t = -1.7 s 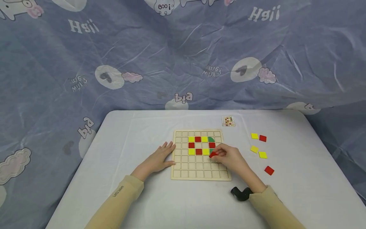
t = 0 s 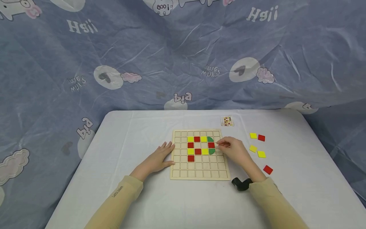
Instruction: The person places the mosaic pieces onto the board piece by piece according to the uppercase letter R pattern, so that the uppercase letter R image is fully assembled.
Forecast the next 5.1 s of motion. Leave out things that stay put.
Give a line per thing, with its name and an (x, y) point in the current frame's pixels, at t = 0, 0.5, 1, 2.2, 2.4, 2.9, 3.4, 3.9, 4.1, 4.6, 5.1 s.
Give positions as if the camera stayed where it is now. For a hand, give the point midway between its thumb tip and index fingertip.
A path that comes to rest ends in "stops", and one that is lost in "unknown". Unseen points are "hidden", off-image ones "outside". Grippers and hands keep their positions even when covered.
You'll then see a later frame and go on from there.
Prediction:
yellow square tile: (253, 149) (253, 148) (253, 148) (215, 155) (203, 160) (191, 165) stops
right hand: (222, 146) (251, 145) (257, 150) (219, 155) (207, 160) (195, 165) (194, 165) (223, 158) (243, 158) (272, 168) (271, 170)

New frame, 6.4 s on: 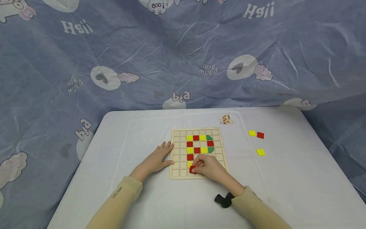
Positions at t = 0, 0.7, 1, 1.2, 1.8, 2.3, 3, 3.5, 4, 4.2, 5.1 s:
yellow square tile: (261, 152) (261, 152) (261, 152) (261, 152) (260, 151) (259, 154) (215, 151) (198, 154) (197, 157) stops
right hand: (197, 170) (197, 171) (218, 158) (235, 154) (262, 152) (261, 155) (218, 151) (201, 155) (199, 156) (200, 156) (240, 135)

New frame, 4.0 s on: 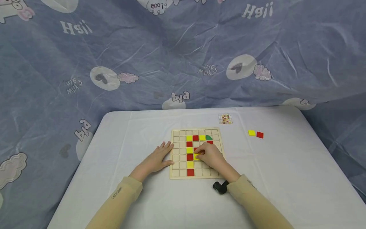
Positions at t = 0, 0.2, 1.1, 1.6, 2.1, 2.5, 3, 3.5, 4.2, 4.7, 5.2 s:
red square tile: (260, 135) (260, 135) (260, 135) (260, 135) (260, 136) (245, 138) (214, 157) (206, 164) stops
right hand: (199, 156) (200, 156) (239, 135) (265, 135) (265, 139) (250, 139) (219, 157) (210, 164) (225, 147) (254, 134) (257, 136)

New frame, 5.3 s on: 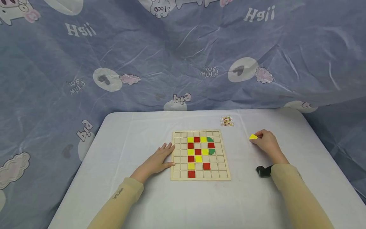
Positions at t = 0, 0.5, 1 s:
yellow square tile: (253, 137) (237, 146) (217, 171)
right hand: (258, 138) (242, 146) (222, 170)

